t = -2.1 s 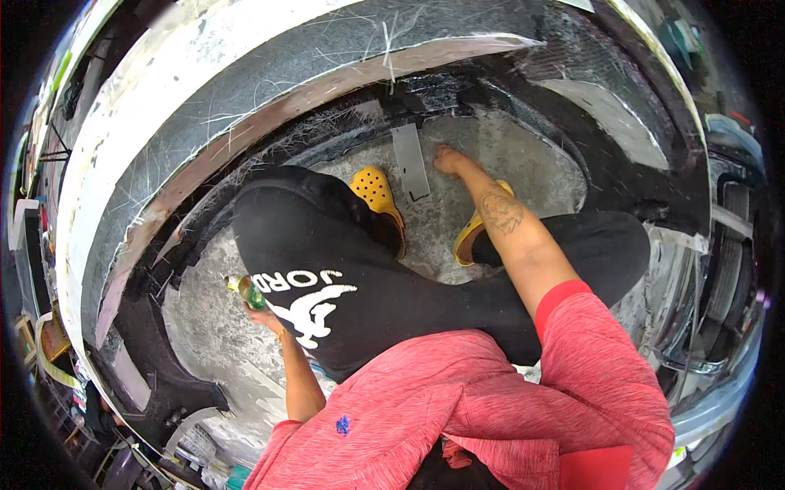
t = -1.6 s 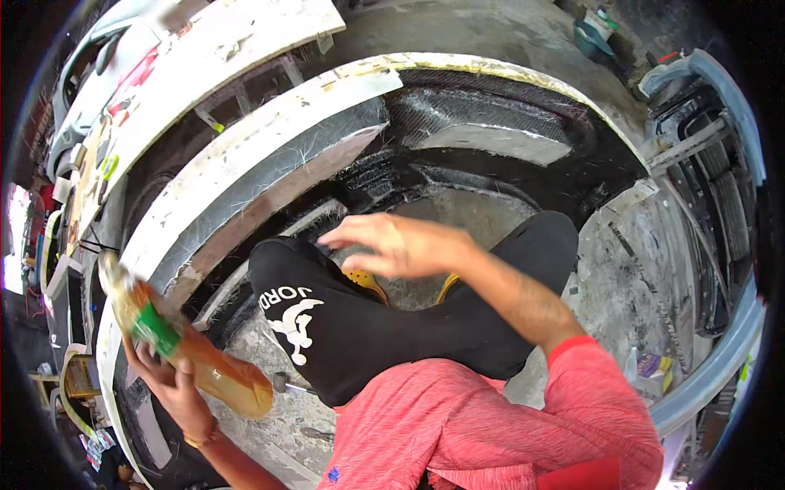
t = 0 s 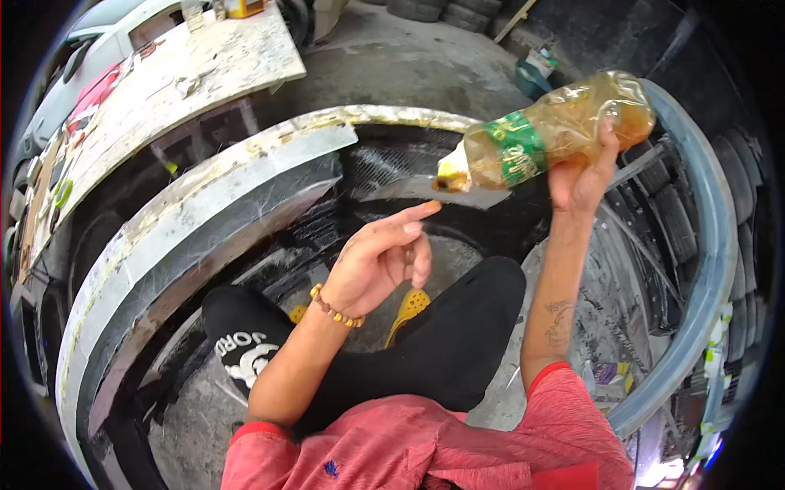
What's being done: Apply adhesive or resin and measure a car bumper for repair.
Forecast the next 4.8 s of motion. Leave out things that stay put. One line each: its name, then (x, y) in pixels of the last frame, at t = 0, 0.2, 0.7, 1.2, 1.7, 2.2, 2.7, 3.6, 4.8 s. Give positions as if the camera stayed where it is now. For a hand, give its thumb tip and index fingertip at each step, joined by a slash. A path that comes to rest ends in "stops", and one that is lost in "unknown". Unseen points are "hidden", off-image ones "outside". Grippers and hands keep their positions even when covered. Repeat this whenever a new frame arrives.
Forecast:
plastic bottle of amber adhesive with green label: (549, 132) (544, 117) (542, 143) (536, 145) (535, 142) (544, 141) (551, 134) (563, 139) (560, 140)
left hand: (408, 226)/(436, 209) (390, 233)/(417, 217) (416, 235)/(442, 218) (411, 232)/(443, 210) (420, 238)/(442, 201) (428, 239)/(450, 201) (434, 232)/(458, 192) (432, 229)/(455, 191) (425, 215)/(456, 185)
right hand: (604, 121)/(588, 98) (599, 104)/(573, 75) (603, 135)/(573, 99) (602, 137)/(567, 95) (601, 130)/(579, 92) (604, 130)/(580, 92) (607, 125)/(582, 85) (627, 153)/(595, 97) (629, 151)/(605, 96)

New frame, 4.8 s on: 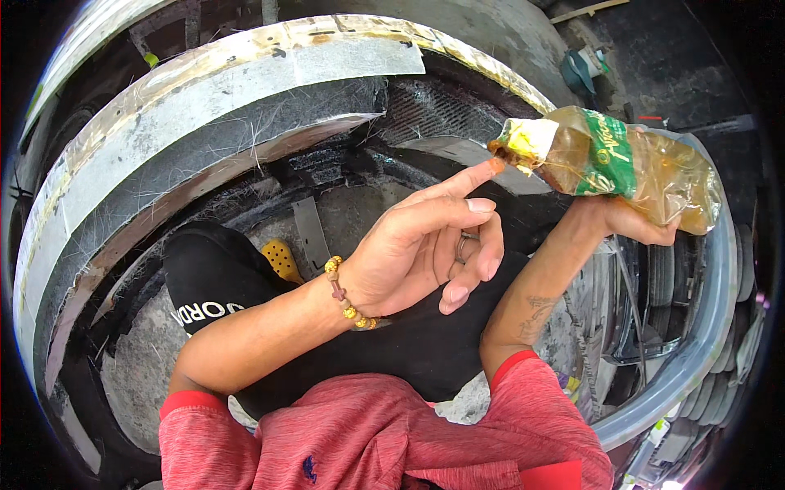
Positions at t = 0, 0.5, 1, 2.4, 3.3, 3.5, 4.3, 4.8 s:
plastic bottle of amber adhesive with green label: (617, 163) (611, 159) (608, 161) (547, 142) (553, 157) (548, 148) (561, 176) (532, 133)
left hand: (473, 198)/(511, 168) (461, 190)/(490, 157) (456, 198)/(485, 151) (379, 143)/(411, 101) outside (366, 26)/(396, 29) (340, 16)/(378, 30) (375, 44)/(407, 59)
right hand: (681, 219)/(676, 150) (679, 217)/(679, 157) (670, 222)/(673, 160) (588, 196)/(593, 156) (586, 214)/(588, 181) (589, 198)/(586, 181) (598, 233)/(595, 206) (567, 154)/(575, 166)

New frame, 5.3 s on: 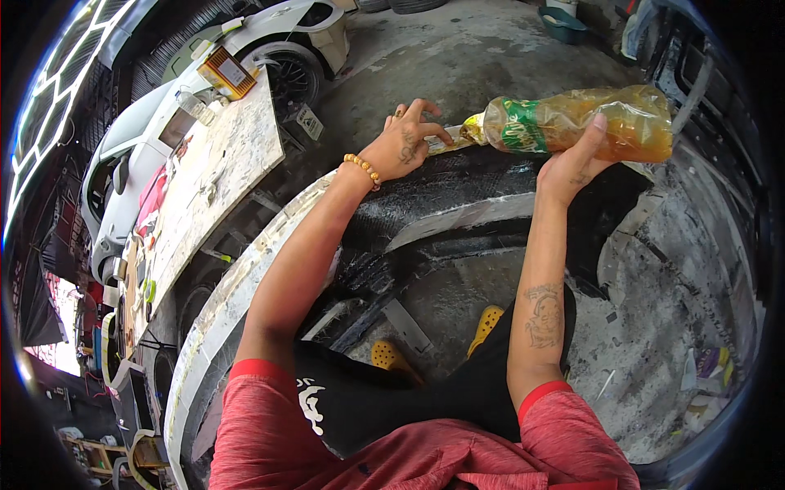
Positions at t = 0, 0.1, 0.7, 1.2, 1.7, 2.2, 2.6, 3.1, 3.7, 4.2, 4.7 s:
left hand: (416, 144)/(448, 143) (417, 145)/(450, 144) (393, 151)/(428, 152) (379, 157)/(414, 157) (367, 171)/(402, 160) (432, 173)/(439, 140) (452, 174)/(453, 140) (459, 163)/(452, 135) (433, 174)/(432, 147) (440, 159)/(450, 133) (400, 154)/(423, 136)
right hand: (598, 118)/(628, 126) (597, 118)/(629, 126) (603, 118)/(633, 130) (604, 115)/(635, 124) (610, 114)/(639, 122) (606, 114)/(636, 123) (602, 116)/(635, 126) (598, 114)/(631, 124) (616, 121)/(638, 125) (610, 117)/(632, 124) (610, 117)/(635, 124)

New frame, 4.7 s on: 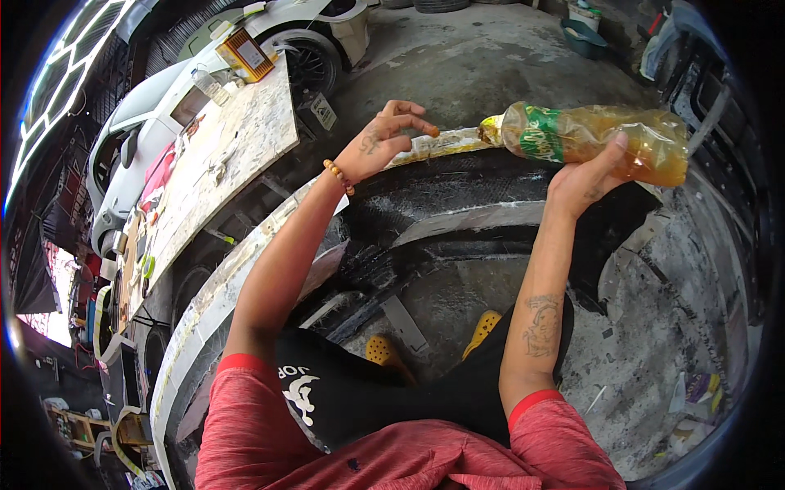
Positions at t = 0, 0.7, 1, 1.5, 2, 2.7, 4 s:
plastic bottle of amber adhesive with green label: (587, 137) (605, 143) (600, 141) (598, 139) (598, 138) (572, 133) (541, 130)
left hand: (408, 150)/(433, 136) (399, 164)/(432, 147) (391, 166)/(424, 147) (373, 176)/(404, 152) (370, 177)/(399, 156) (383, 163)/(400, 144) (367, 104)/(411, 87)
right hand: (621, 135)/(645, 145) (655, 155)/(654, 148) (649, 150)/(654, 153) (646, 147)/(651, 149) (645, 146)/(651, 147) (623, 134)/(627, 129) (591, 129)/(594, 120)

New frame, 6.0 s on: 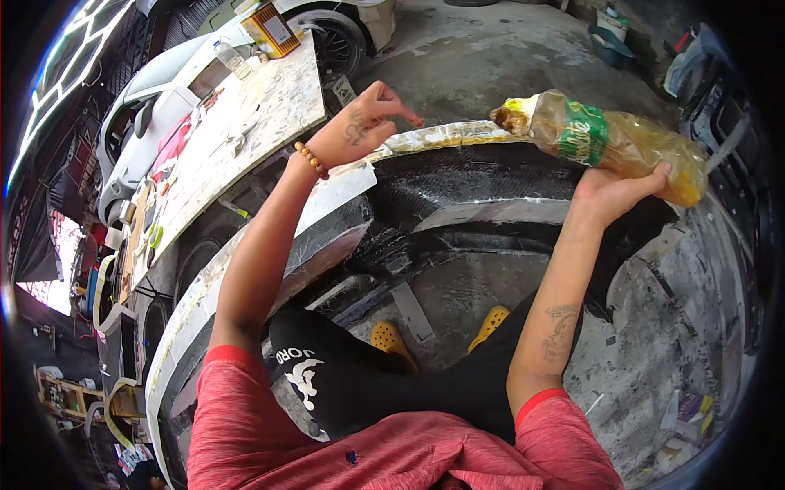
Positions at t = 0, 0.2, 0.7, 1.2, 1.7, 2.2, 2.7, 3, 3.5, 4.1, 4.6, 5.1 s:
left hand: (387, 128)/(416, 124) (381, 125)/(413, 123) (349, 147)/(391, 150) (334, 159)/(372, 159) (350, 153)/(389, 152) (346, 156)/(391, 151) (377, 151)/(416, 145) (384, 150)/(425, 142) (387, 147)/(431, 136) (367, 150)/(409, 137) (355, 153)/(395, 146) (348, 162)/(390, 151)

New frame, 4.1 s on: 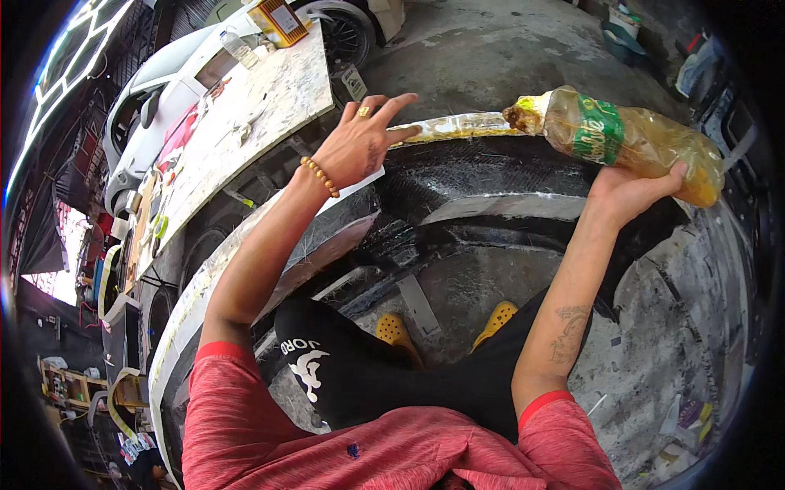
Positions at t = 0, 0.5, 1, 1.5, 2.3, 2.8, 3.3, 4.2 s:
plastic bottle of amber adhesive with green label: (626, 137) (629, 139) (632, 139) (632, 138) (633, 138) (635, 139) (631, 138) (648, 157)
left hand: (377, 141)/(420, 128) (365, 143)/(405, 137) (358, 152)/(400, 142) (353, 156)/(396, 142) (356, 185)/(395, 166) (355, 166)/(392, 152) (374, 202)/(389, 166) (438, 115)/(470, 110)
right hand: (685, 165)/(676, 141) (686, 166)/(677, 142) (687, 167)/(677, 142) (687, 164)/(677, 140) (687, 163)/(679, 143) (689, 167)/(681, 143) (687, 165)/(676, 138) (704, 200)/(698, 170)

